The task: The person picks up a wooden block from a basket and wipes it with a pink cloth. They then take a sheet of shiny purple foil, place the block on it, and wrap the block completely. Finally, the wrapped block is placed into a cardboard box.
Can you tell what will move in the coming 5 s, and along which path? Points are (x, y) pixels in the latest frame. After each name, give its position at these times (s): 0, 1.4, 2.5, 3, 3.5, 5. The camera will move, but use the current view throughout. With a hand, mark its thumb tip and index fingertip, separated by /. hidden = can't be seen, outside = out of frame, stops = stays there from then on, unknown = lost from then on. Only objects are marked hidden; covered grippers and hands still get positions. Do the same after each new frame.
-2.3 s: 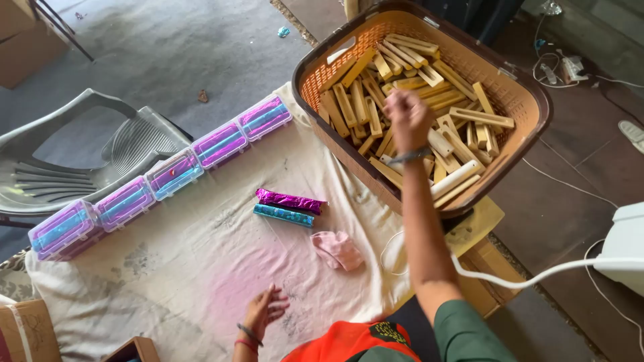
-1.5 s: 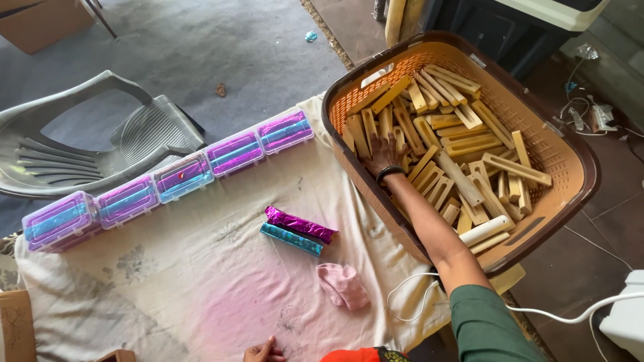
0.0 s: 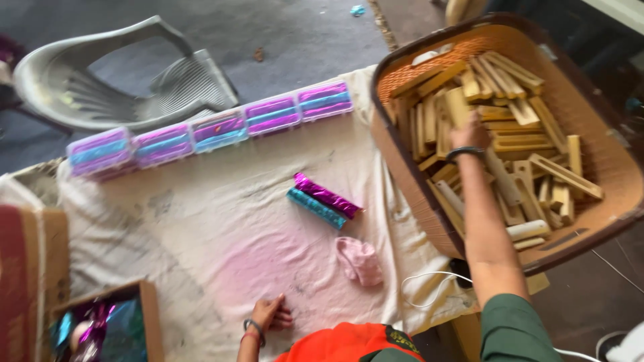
slotted wooden block: (458, 109) (247, 288) (240, 298) (237, 286) (223, 296) (232, 305)
pink cloth: (358, 260) (364, 252) (277, 268) (244, 301) (239, 299) (248, 244)
left hand: (282, 293)/(288, 311) (235, 286)/(253, 288) (221, 291)/(249, 292) (202, 300)/(235, 273) (184, 317)/(225, 284) (215, 298)/(239, 300)
right hand: (457, 127)/(473, 112) (348, 275)/(343, 258) (259, 297)/(247, 291) (216, 350)/(207, 332) (215, 342)/(207, 324) (222, 283)/(217, 270)

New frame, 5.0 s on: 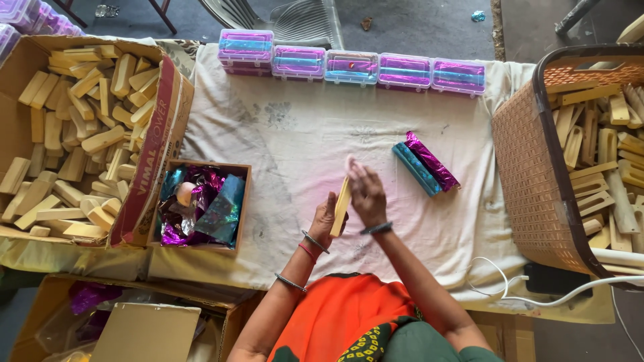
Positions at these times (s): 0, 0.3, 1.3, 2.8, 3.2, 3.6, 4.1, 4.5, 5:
slotted wooden block: (341, 206) (340, 201) (336, 189) (319, 189) (340, 204) (336, 206) (322, 186) (328, 192) (312, 185)
pink cloth: (353, 168) (370, 165) (330, 201) (346, 205) (358, 162) (349, 175) (338, 201) (340, 184) (326, 198)
left hand: (331, 194)/(346, 205) (337, 196)/(345, 204) (308, 185)/(340, 187) (310, 180)/(330, 177) (329, 193)/(350, 190) (349, 205)/(344, 202) (319, 181)/(332, 187) (321, 188)/(345, 181) (309, 179)/(320, 181)
right hand: (350, 182)/(349, 170) (371, 165)/(364, 163) (329, 215)/(329, 200) (342, 214)/(348, 204) (350, 173)/(356, 159) (343, 181)/(348, 171) (333, 211)/(337, 207) (336, 199)/(342, 183) (324, 212)/(328, 200)

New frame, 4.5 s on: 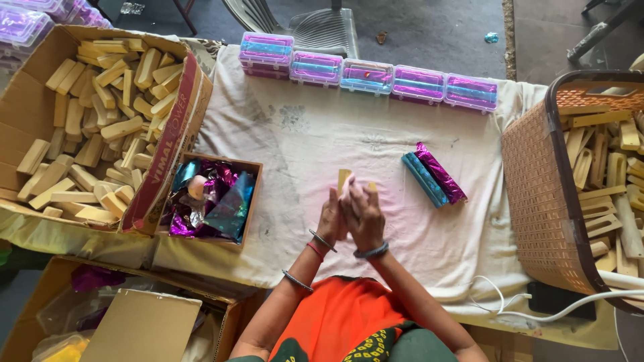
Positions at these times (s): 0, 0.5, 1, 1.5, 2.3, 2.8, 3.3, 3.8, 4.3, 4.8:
slotted wooden block: (342, 191) (325, 185) (334, 182) (333, 201) (321, 203) (327, 191) stops
slotted wooden block: (372, 188) (372, 188) (372, 188) (372, 188) (372, 188) (347, 197) (345, 197) (341, 191) (389, 218) (375, 222)
pink cloth: (350, 187) (336, 200) (337, 196) (349, 191) (378, 217) (356, 215) (347, 206) (346, 227) (362, 199) (364, 202)
left hand: (331, 189)/(354, 185) (319, 180)/(330, 183) (327, 185)/(340, 184) (326, 188)/(339, 189) (322, 195)/(308, 185) (339, 196)/(345, 188) (331, 187)/(355, 193) (334, 184)/(341, 178) (351, 201)/(367, 205) (344, 200)/(354, 211)
right hand: (346, 201)/(352, 186) (332, 214)/(337, 202) (333, 214)/(337, 193) (346, 203)/(346, 186) (376, 222)/(384, 212) (353, 223)/(355, 209) (345, 224)/(344, 203) (344, 236)/(343, 222) (366, 203)/(366, 192) (363, 208)/(363, 196)

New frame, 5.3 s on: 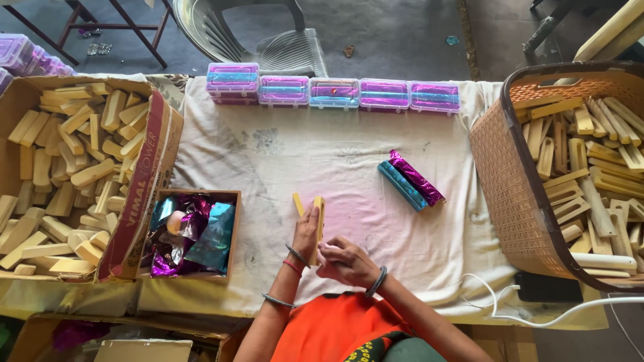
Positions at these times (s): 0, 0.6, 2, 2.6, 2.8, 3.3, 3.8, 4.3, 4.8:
slotted wooden block: (316, 230) (323, 205) (346, 222) (324, 215) (327, 214) (335, 226) (340, 247) (331, 236) (329, 214)
pink cloth: (326, 253) (327, 240) (362, 200) (347, 245) (336, 248) (356, 230) (352, 206) (369, 216) (336, 238)
left hand: (315, 208)/(324, 204) (311, 195)/(329, 190) (354, 217)/(351, 222) (318, 197)/(326, 201) (316, 203)/(317, 194) (332, 206)/(335, 194) (340, 214)/(354, 216) (330, 213)/(341, 217) (320, 204)/(328, 202)
right hand: (325, 269)/(321, 252) (328, 243)/(328, 229) (359, 204)/(364, 192) (344, 236)/(343, 232) (341, 241)/(341, 231) (355, 224)/(357, 230) (357, 203)/(354, 196) (370, 205)/(365, 206) (334, 246)/(342, 222)

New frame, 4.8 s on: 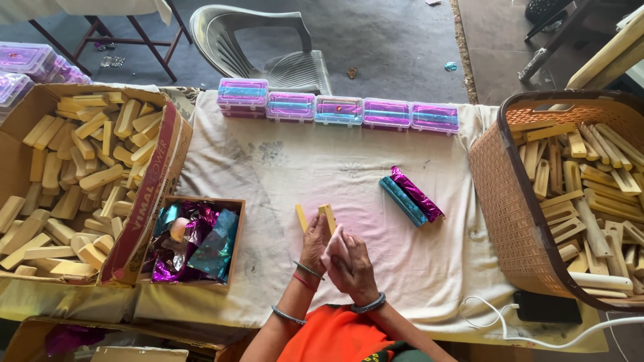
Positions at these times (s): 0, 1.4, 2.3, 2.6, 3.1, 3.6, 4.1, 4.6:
slotted wooden block: (302, 219) (302, 219) (302, 219) (302, 219) (302, 219) (289, 247) (319, 257) (310, 258)
slotted wooden block: (329, 224) (320, 224) (329, 247) (316, 244) (296, 266) (279, 276) (295, 271) (304, 261)
pink cloth: (335, 249) (327, 254) (349, 221) (346, 257) (434, 269) stops
left hand: (320, 216)/(328, 214) (311, 211)/(319, 200) (331, 227)/(344, 230) (305, 225)/(319, 224) (284, 252)/(296, 249) (268, 260)/(280, 257) (286, 253)/(297, 253) (298, 245)/(305, 240)
right hand: (333, 257)/(341, 234) (337, 262)/(330, 248) (341, 232)/(350, 216) (346, 267)/(350, 256) (366, 263)/(372, 251) (322, 247)/(328, 242) (354, 258)/(361, 247) (331, 258)/(335, 243)

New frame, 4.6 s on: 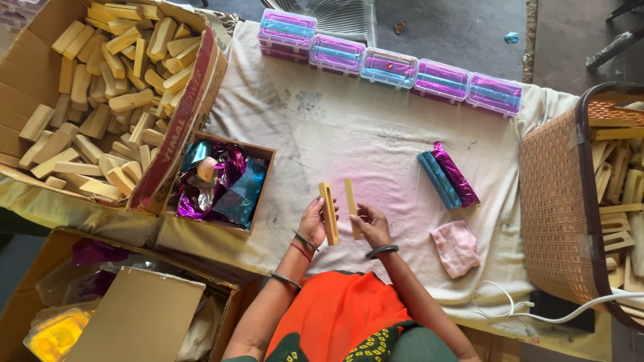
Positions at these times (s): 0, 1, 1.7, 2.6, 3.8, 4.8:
slotted wooden block: (352, 208) (350, 214) (386, 187) (387, 190) (396, 193) (396, 193)
slotted wooden block: (328, 213) (349, 221) (385, 190) (391, 193) stops
shiny teal foil sheet: (241, 194) (241, 194) (241, 194) (241, 194) (262, 185) hidden
left hand: (321, 198)/(328, 195) (349, 205)/(347, 193) (313, 224)/(317, 221) (219, 195)/(207, 184) (283, 227)/(271, 202) (277, 225)/(263, 196)
right hand: (352, 217)/(357, 203) (346, 227)/(354, 208) (389, 202)/(396, 188) (393, 207)/(410, 180) (274, 206)/(272, 185) (254, 165)/(253, 161)

